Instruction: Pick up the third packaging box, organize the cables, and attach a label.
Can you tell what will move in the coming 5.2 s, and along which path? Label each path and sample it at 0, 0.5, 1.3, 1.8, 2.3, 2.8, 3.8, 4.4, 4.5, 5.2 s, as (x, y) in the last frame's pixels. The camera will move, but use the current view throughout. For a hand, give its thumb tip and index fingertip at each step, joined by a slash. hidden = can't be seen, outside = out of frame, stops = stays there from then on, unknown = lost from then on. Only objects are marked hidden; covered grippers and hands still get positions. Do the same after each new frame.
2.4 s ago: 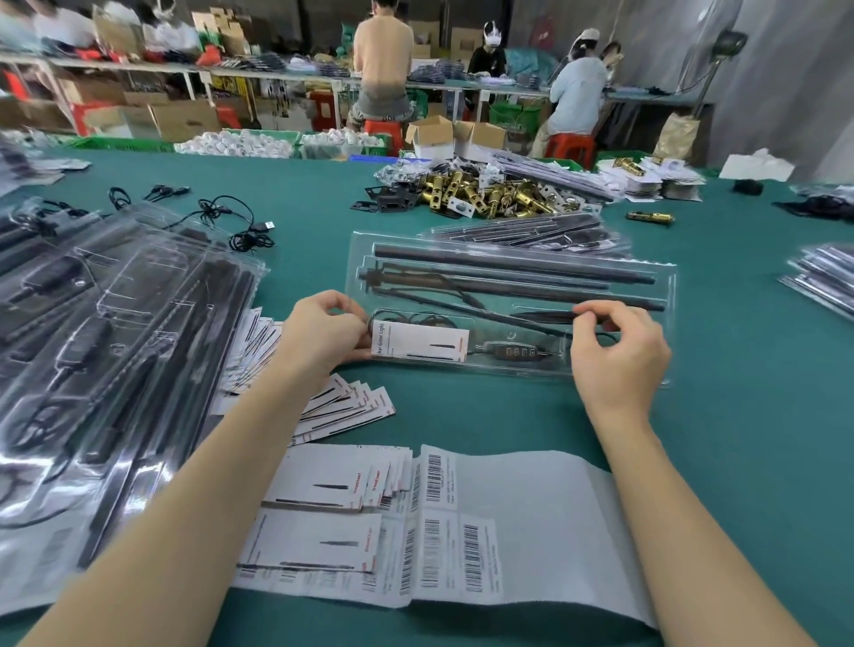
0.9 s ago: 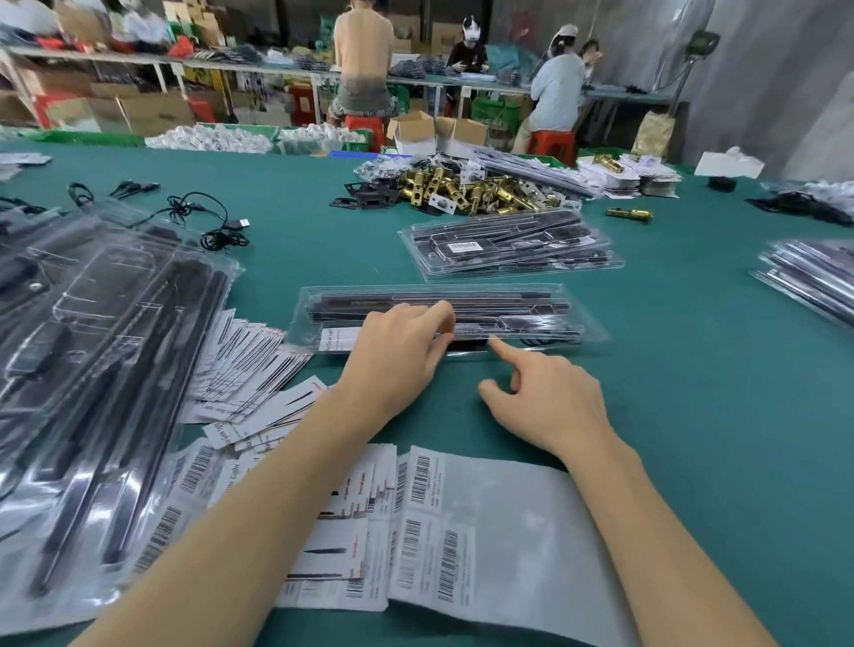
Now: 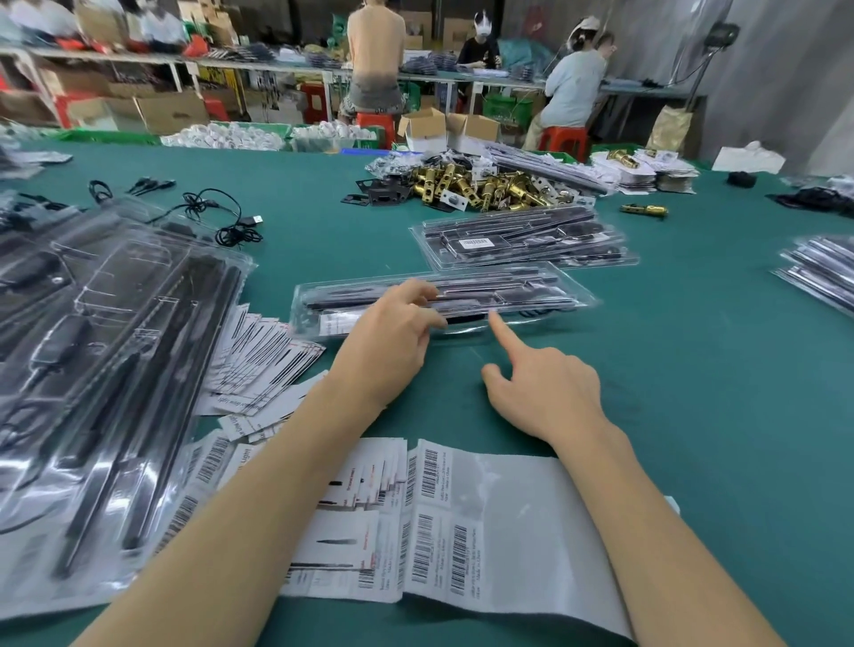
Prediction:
clear blister package with black rods and card: (444, 303) (444, 300) (438, 298) (441, 298) (443, 301) (452, 315) (462, 322) (468, 327) (469, 329) (464, 322)
left hand: (416, 326)/(439, 327) (433, 337)/(427, 300) (448, 343)/(423, 318) (439, 341)/(438, 297) (439, 332)/(443, 314) (425, 343)/(437, 312) (446, 333)/(454, 319) (435, 340)/(436, 326) (445, 347)/(453, 320) (436, 341)/(444, 315)
right hand: (495, 353)/(488, 303) (494, 350)/(480, 314) (483, 344)/(472, 302) (488, 345)/(476, 314) (473, 332)/(466, 311) (461, 348)/(458, 317) (466, 347)/(461, 332) (476, 348)/(469, 337) (474, 349)/(467, 339) (463, 347)/(454, 316)

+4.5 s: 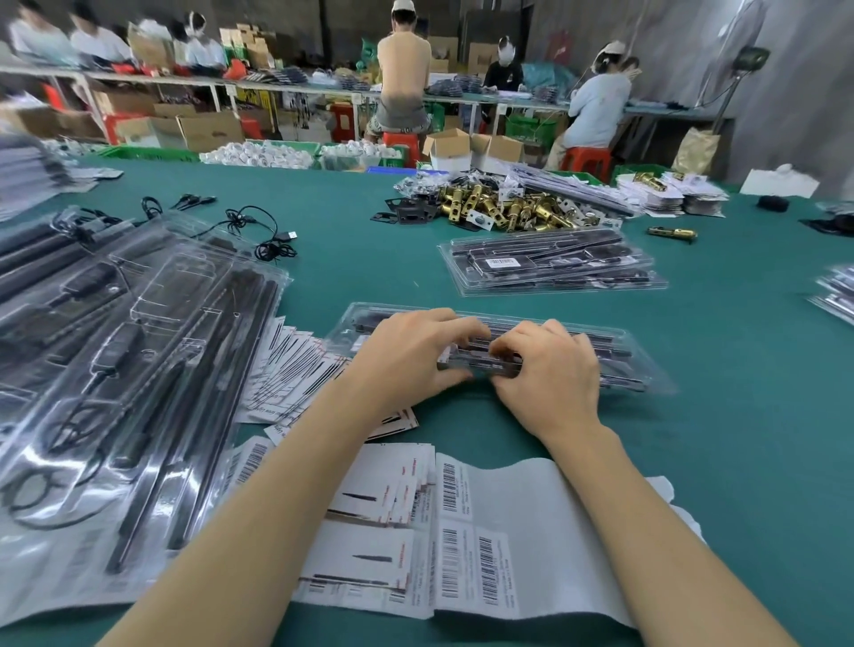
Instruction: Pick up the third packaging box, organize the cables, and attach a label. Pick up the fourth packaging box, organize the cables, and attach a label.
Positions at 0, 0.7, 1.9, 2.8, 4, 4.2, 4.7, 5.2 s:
clear blister package with black rods and card: (498, 348) (493, 341) (526, 307) (547, 345) (536, 351) stops
long white barcode label sheet: (447, 535) (447, 535) (447, 535) (447, 535) (462, 540) (475, 469) (476, 442) (475, 439)
small white barcode sticker: (452, 488) (452, 488) (452, 488) (452, 488) (469, 496) (478, 432) (471, 411) (474, 413)
stack of white printed product cards: (370, 516) (370, 516) (370, 516) (370, 516) (370, 516) (372, 481) (381, 468) (382, 464)
left hand: (475, 365)/(482, 339) (465, 359)/(473, 333) (410, 289)/(398, 299) (391, 327)/(398, 316) (423, 332)/(418, 334) (469, 350)/(465, 353) (478, 381)/(484, 389) (483, 375)/(481, 386)
right hand: (502, 369)/(495, 358) (491, 366)/(483, 335) (561, 314)/(560, 316) (497, 356)/(503, 335) (461, 492)/(468, 480) (464, 420)/(462, 411) (484, 374)/(488, 369) (467, 387)/(482, 385)

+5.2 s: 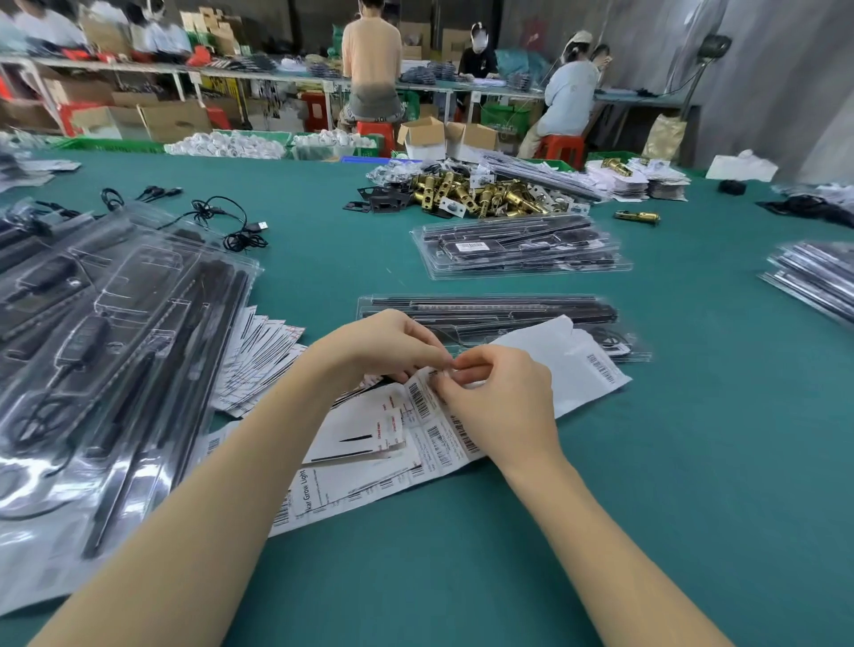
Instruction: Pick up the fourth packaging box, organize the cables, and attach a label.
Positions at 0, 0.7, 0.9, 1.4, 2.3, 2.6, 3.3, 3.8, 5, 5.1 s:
long white barcode label sheet: (447, 416) (456, 424) (466, 427) (470, 460) stops
small white barcode sticker: (444, 391) (451, 392) (465, 391) (498, 350) (426, 299) (417, 317) (417, 338) (418, 341) (416, 326) (413, 316)
stack of white printed product cards: (355, 442) (349, 446) (354, 450) (361, 464) stops
left hand: (453, 355)/(452, 365) (429, 362)/(438, 365) (435, 358)/(442, 370) (449, 399)/(452, 398) (390, 288)/(374, 295) (401, 315)/(394, 323) (399, 332)/(399, 337) (392, 333)/(384, 330) (374, 290)/(357, 320) (382, 288)/(372, 305)
right hand: (437, 367)/(452, 364) (442, 380)/(453, 377) (458, 382)/(471, 378) (485, 337)/(478, 325) (437, 292)/(438, 290) (429, 310)/(428, 305) (427, 329)/(426, 324) (439, 324)/(431, 323) (488, 358)/(495, 331) (480, 360)/(491, 327)

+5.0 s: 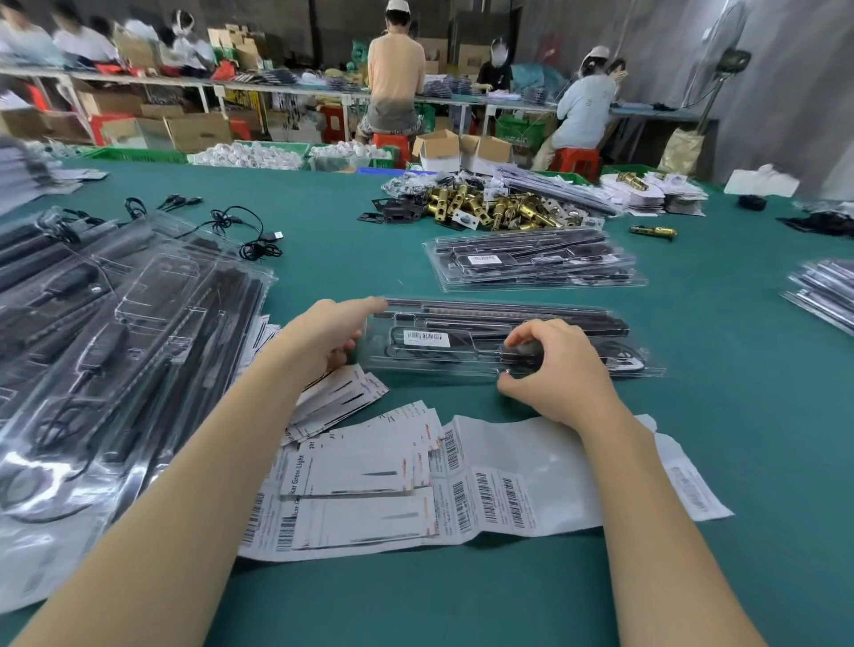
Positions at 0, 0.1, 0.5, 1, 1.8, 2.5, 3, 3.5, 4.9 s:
clear blister package with black rods and card: (507, 339) (505, 331) (495, 329) (494, 258) (539, 245) (526, 244) stops
small white barcode sticker: (426, 339) (423, 329) (411, 324) (410, 268) (488, 248) stops
clear blister package with black rods: (136, 394) (136, 394) (136, 394) (136, 394) (136, 394) (136, 394) (136, 394) (135, 398) (411, 305)
left hand: (385, 302)/(367, 331) (393, 300)/(383, 316) (395, 319)/(387, 316) (399, 268)/(372, 258) (483, 254)/(461, 253) (458, 353)/(452, 356) (439, 357)/(439, 356) (460, 346)/(448, 351) (410, 394)/(418, 401)
right hand: (498, 373)/(506, 345) (490, 374)/(502, 342) (504, 353)/(500, 324) (482, 328)/(489, 339) (477, 344)/(479, 353) (481, 346)/(479, 350) (431, 325)/(424, 318) (229, 360)/(249, 379) (444, 269)/(431, 283)

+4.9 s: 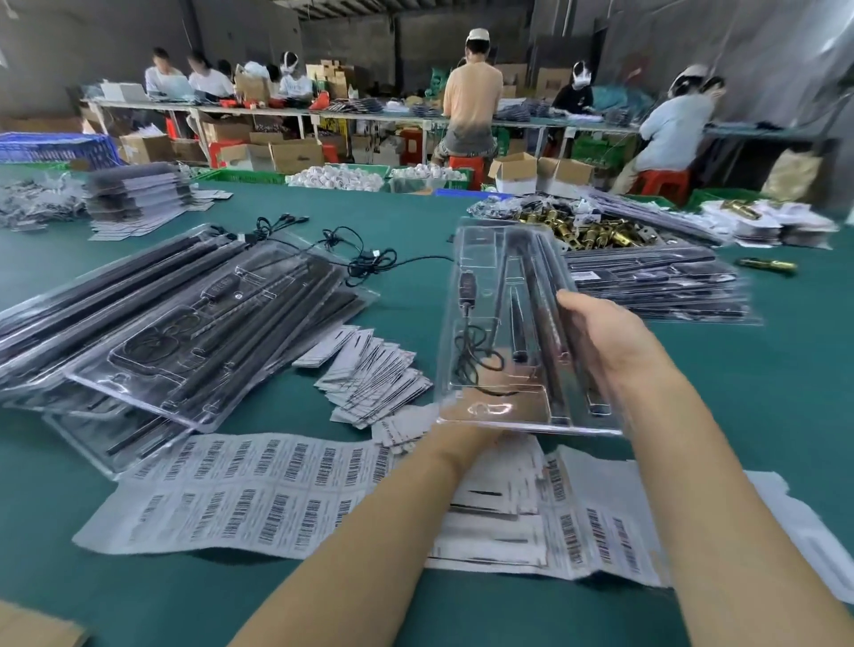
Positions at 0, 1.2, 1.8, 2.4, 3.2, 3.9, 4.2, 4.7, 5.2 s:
clear blister package with black rods: (520, 331) (589, 347) (641, 375) (653, 380) stops
bundled black USB cable: (370, 264) (413, 285) (452, 324) (447, 337) (486, 351) (478, 369) (542, 359) (530, 340) (547, 318)
clear blister package with black rods: (220, 334) (254, 339) (260, 359) (264, 355) stops
left hand: (513, 419)/(522, 427) (518, 301)/(506, 314) (445, 304)/(450, 304) (437, 322)/(449, 313) (502, 341)/(503, 351) (501, 357)/(499, 361) (547, 362)/(560, 346) (540, 338)/(552, 330) (545, 341)/(538, 322)
right hand: (554, 297)/(536, 310) (631, 366)/(617, 353) (557, 329)/(556, 324) (413, 293)/(410, 292) (571, 325)/(576, 335) (504, 380)/(509, 367) (537, 367)/(536, 359) (573, 312)/(566, 310) (548, 333)/(532, 331)

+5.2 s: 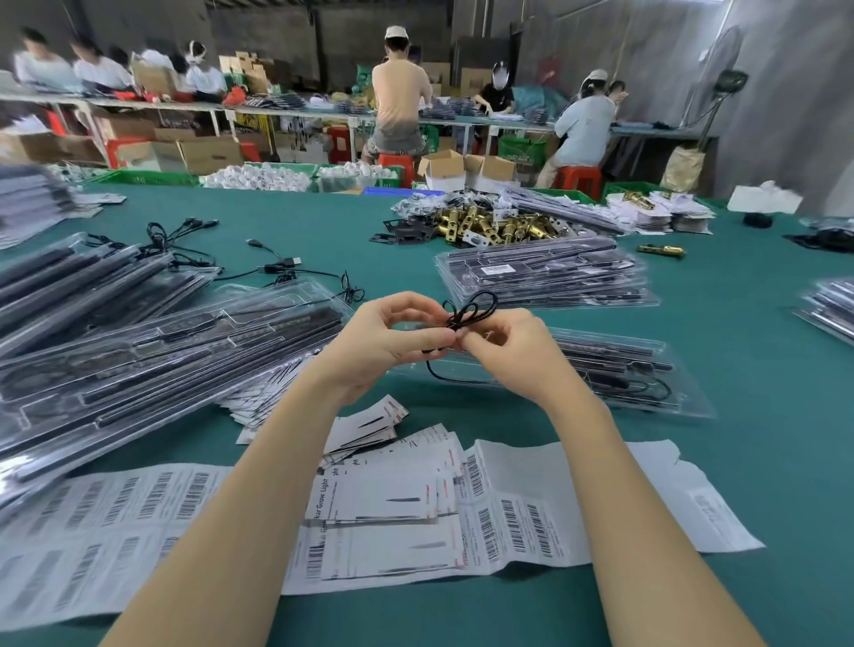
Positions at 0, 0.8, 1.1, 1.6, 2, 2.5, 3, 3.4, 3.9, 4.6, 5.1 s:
bundled black USB cable: (466, 313) (473, 356) (487, 350) (450, 319) (470, 343) (442, 329) (435, 345) (436, 341) (432, 344) (445, 347) (443, 367)
left hand: (453, 338)/(448, 319) (447, 356)/(457, 342) (460, 360)/(466, 336) (437, 335)/(433, 322) (456, 355)/(466, 332) (442, 333)/(439, 321) (425, 332)/(419, 328) (399, 319)/(408, 327) (401, 354)/(393, 343) (414, 371)/(421, 366) (416, 373)/(436, 349)
right hand: (459, 329)/(442, 329) (459, 324)/(464, 315) (460, 325)/(445, 322) (457, 352)/(444, 350) (453, 299)/(479, 307) (448, 336)/(442, 306) (431, 362)/(421, 323) (439, 354)/(429, 335) (438, 355)/(430, 338) (459, 352)/(450, 333) (471, 359)/(461, 362)

